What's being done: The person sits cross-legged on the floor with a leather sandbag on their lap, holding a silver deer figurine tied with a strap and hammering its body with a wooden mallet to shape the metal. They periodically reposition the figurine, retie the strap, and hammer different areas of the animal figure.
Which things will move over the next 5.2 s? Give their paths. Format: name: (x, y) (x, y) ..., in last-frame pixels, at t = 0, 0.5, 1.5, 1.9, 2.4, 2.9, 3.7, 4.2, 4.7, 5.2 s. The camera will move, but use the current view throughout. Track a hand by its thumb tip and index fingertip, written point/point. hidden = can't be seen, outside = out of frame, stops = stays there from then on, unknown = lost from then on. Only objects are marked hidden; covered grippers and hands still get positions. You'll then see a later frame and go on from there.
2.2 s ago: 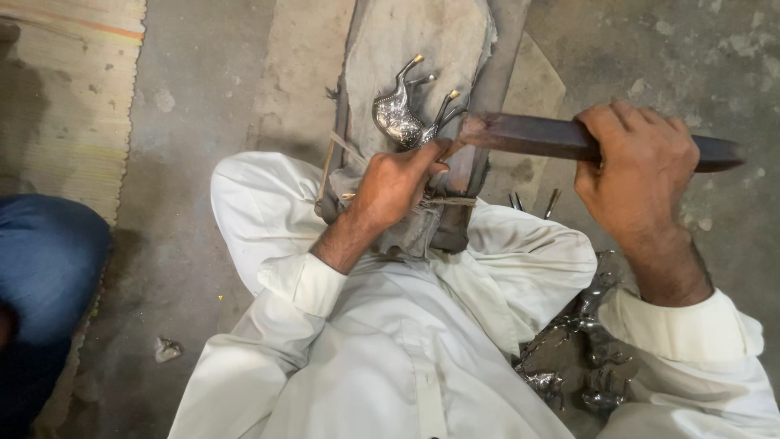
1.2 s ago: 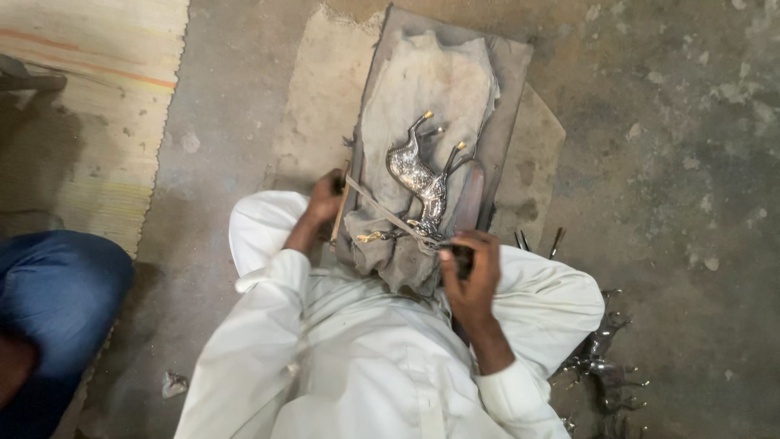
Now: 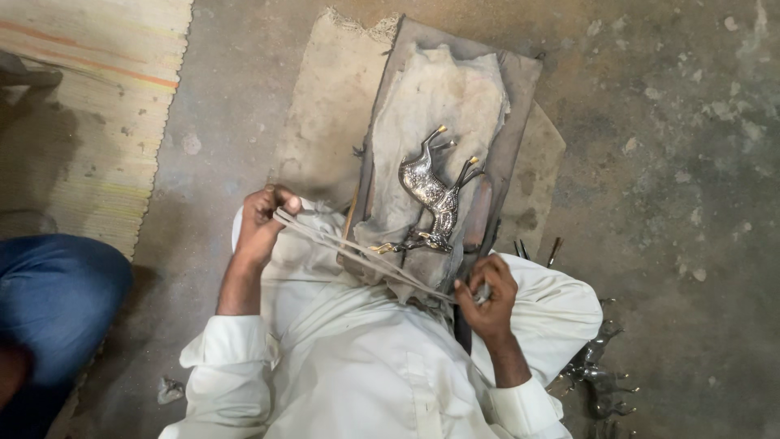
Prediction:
silver deer figurine: (429, 189) (422, 185) (441, 204) (443, 208) (449, 212) (452, 215) (453, 218) (453, 218) (448, 218) (444, 218)
grey strap: (363, 257) (411, 356) (411, 356) (411, 356) (411, 356) (472, 317) (437, 346) (454, 315) (369, 271) (388, 274)
small brown punch: hidden hidden (383, 232) (387, 239) (406, 261) hidden hidden (379, 264) hidden hidden
left hand: (306, 194)/(300, 199) (346, 222)/(345, 210) (392, 263)/(391, 229) (399, 253)/(390, 230) (405, 261)/(407, 250) (412, 277)/(422, 264) (464, 361)/(476, 323) (377, 273)/(385, 261) (288, 191)/(286, 177) (360, 176)/(381, 166)
right hand: (459, 282)/(475, 289) (409, 214)/(430, 163) (451, 233)/(484, 203) (437, 281)/(436, 269) (456, 291)/(458, 275) (503, 281)/(496, 284) (498, 381)/(485, 378) (503, 269)/(485, 265) (466, 293)/(460, 260) (468, 292)/(459, 255)

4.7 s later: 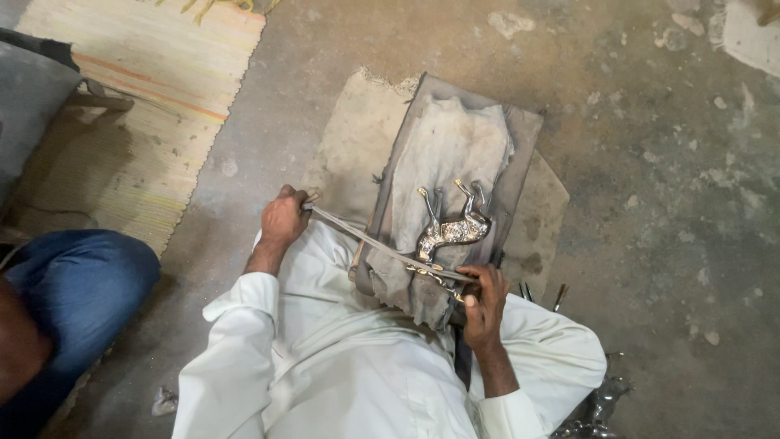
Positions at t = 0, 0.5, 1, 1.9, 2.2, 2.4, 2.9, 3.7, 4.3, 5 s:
dark wooden mallet: (463, 359) (463, 359) (463, 359) (463, 359) (463, 359) (463, 359) (463, 359) (456, 360) (534, 308) (568, 269)
grey strap: (384, 246) (401, 256) (412, 251) (407, 250) (406, 250) (406, 251) (410, 252) (418, 258) (453, 278) (453, 278)
small brown punch: hidden hidden hidden hidden hidden hidden hidden (355, 202) (435, 233) hidden
left hand: (315, 201)/(315, 189) (379, 192)/(398, 186) (400, 171)/(395, 173) (410, 216)/(413, 205) (416, 206)/(418, 199) (413, 200)/(414, 193) (410, 192)/(410, 180) (376, 222)/(371, 201) (445, 246)/(442, 232) (430, 254)/(440, 241)
right hand: (466, 295)/(462, 269) (467, 294)/(462, 266) (475, 289)/(469, 263) (471, 289)/(465, 264) (469, 290)/(464, 266) (470, 293)/(463, 267) (469, 304)/(466, 275) (458, 326)/(474, 304) (516, 310)/(514, 303) (558, 274)/(550, 257)

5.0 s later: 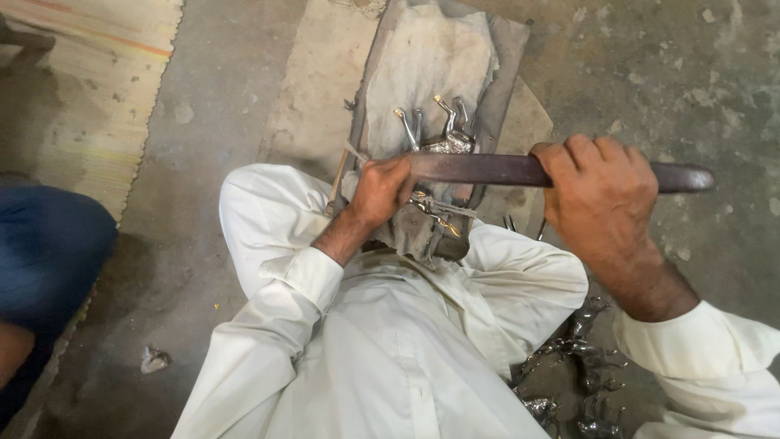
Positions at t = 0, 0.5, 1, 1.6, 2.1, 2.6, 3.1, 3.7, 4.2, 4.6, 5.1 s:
dark wooden mallet: (561, 172) (556, 157) (576, 158) (549, 146) (572, 146) (569, 130) (561, 114) (563, 108) (518, 124) (552, 155) (563, 160)
left hand: (412, 176)/(422, 158) (419, 169)/(424, 154) (412, 169)/(419, 155) (408, 169)/(418, 150) (405, 170)/(413, 152) (422, 158)/(415, 145) (417, 157)/(413, 142) (418, 156)/(410, 142) (414, 150)/(403, 135) (418, 165)/(423, 149) (411, 169)/(425, 149)
right hand: (550, 174)/(543, 154) (557, 165)/(558, 133) (567, 157)/(553, 140) (554, 157)/(552, 124) (564, 149)/(547, 127) (560, 135)/(545, 112) (551, 126)/(533, 93) (554, 112)/(537, 91) (528, 157)/(543, 136) (548, 136)/(553, 122) (555, 159)/(541, 134)

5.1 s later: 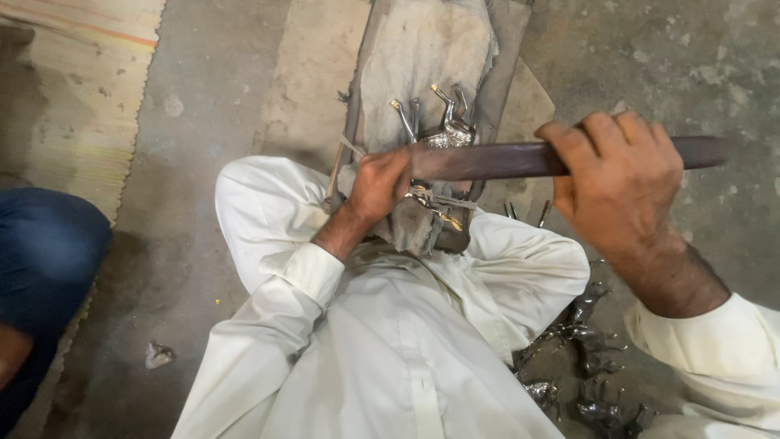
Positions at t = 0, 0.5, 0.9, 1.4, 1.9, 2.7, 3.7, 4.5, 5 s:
dark wooden mallet: (568, 159) (588, 144) (578, 131) (576, 134) (572, 115) (551, 96) (479, 191) (481, 205) (466, 208)
grey strap: (436, 200) (436, 200) (436, 200) (436, 200) (436, 200) (436, 200) (436, 200) (436, 200) (403, 185)
small brown punch: hidden hidden hidden hidden (420, 138) (413, 128) (339, 126) (377, 162) (365, 160)
left hand: (409, 166)/(423, 146) (417, 159)/(419, 151) (408, 160)/(419, 142) (405, 162)/(418, 139) (418, 152)/(418, 128) (418, 153)/(411, 126) (352, 155)/(350, 138) (373, 184)/(373, 161) (364, 186)/(358, 168)
right hand: (560, 158)/(546, 132) (576, 151)/(557, 129) (567, 152)/(559, 118) (565, 137)/(554, 119) (558, 124)/(543, 96) (540, 111)/(535, 78) (451, 211)/(466, 185) (445, 216)/(448, 217) (431, 213)/(433, 216)

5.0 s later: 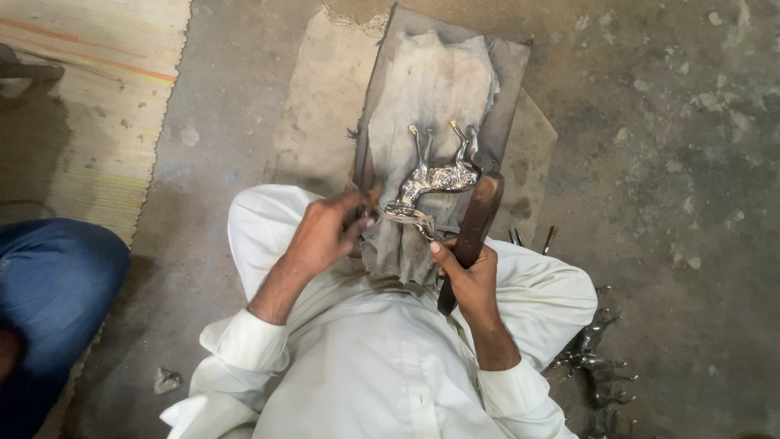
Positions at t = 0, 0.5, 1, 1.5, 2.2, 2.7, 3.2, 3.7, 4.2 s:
dark wooden mallet: (469, 244) (508, 228) (547, 164) (550, 142) (541, 124) (548, 136) (543, 106) (534, 111) (534, 113)
grey strap: (408, 219) (429, 227) stops
small brown punch: (372, 199) (407, 154) (433, 168) (435, 162) (431, 163) (428, 160) (426, 155) stops
left hand: (370, 224)/(365, 206) (416, 185)/(407, 166) (430, 186)/(424, 170) (432, 182)/(430, 161) (429, 185)/(423, 164) (428, 186)/(422, 162) (425, 183)/(419, 163) (423, 184)/(418, 165) (418, 186)/(420, 160)
right hand: (435, 249)/(437, 251) (490, 238)/(487, 221) (537, 171)/(542, 143) (545, 156)/(547, 132) (542, 150)/(542, 124) (540, 149)/(541, 120) (539, 145)/(540, 118) (538, 144)/(539, 115) (533, 140)/(536, 116)

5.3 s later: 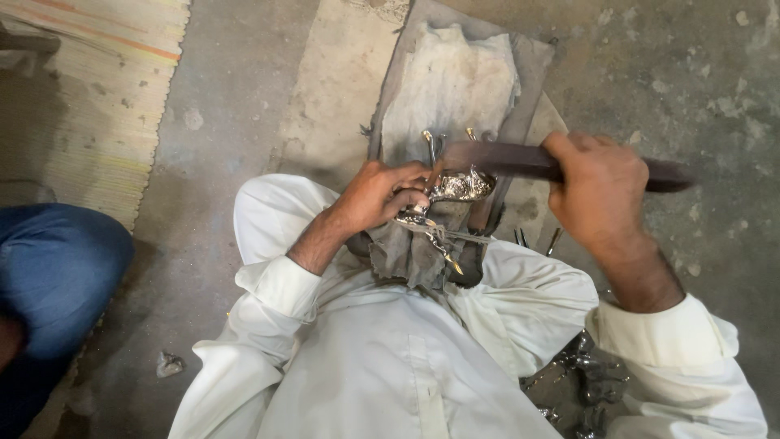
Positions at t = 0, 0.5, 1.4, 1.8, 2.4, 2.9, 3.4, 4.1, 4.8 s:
silver deer figurine: (458, 187) (459, 188) (459, 190) (459, 190) (458, 189) (455, 189) (455, 189) (461, 187) (442, 197)
dark wooden mallet: (568, 166) (553, 175) (579, 182) (557, 160) (539, 158) (551, 195) (473, 318) stops
grey strap: (436, 232) (436, 232) (436, 232) (436, 232) (436, 232) (436, 232) (414, 224) (389, 192) (426, 227)
small brown punch: (434, 174) (429, 185) (435, 186) (431, 182) (424, 180) (368, 156) (350, 141) (323, 118) (373, 209)
left hand: (425, 199)/(432, 178) (427, 202)/(430, 178) (432, 207)/(434, 182) (426, 204)/(433, 177) (416, 200)/(425, 174) (385, 184)/(380, 164) (368, 167)/(366, 155) (343, 89)/(348, 95) (374, 223)/(381, 214)
right hand: (551, 164)/(559, 144) (547, 188)/(547, 163) (565, 185)/(565, 165) (553, 178)/(560, 155) (548, 176)/(549, 154) (525, 220)/(536, 213) (486, 278)/(496, 262) (473, 251)/(470, 249) (516, 223)/(495, 231)

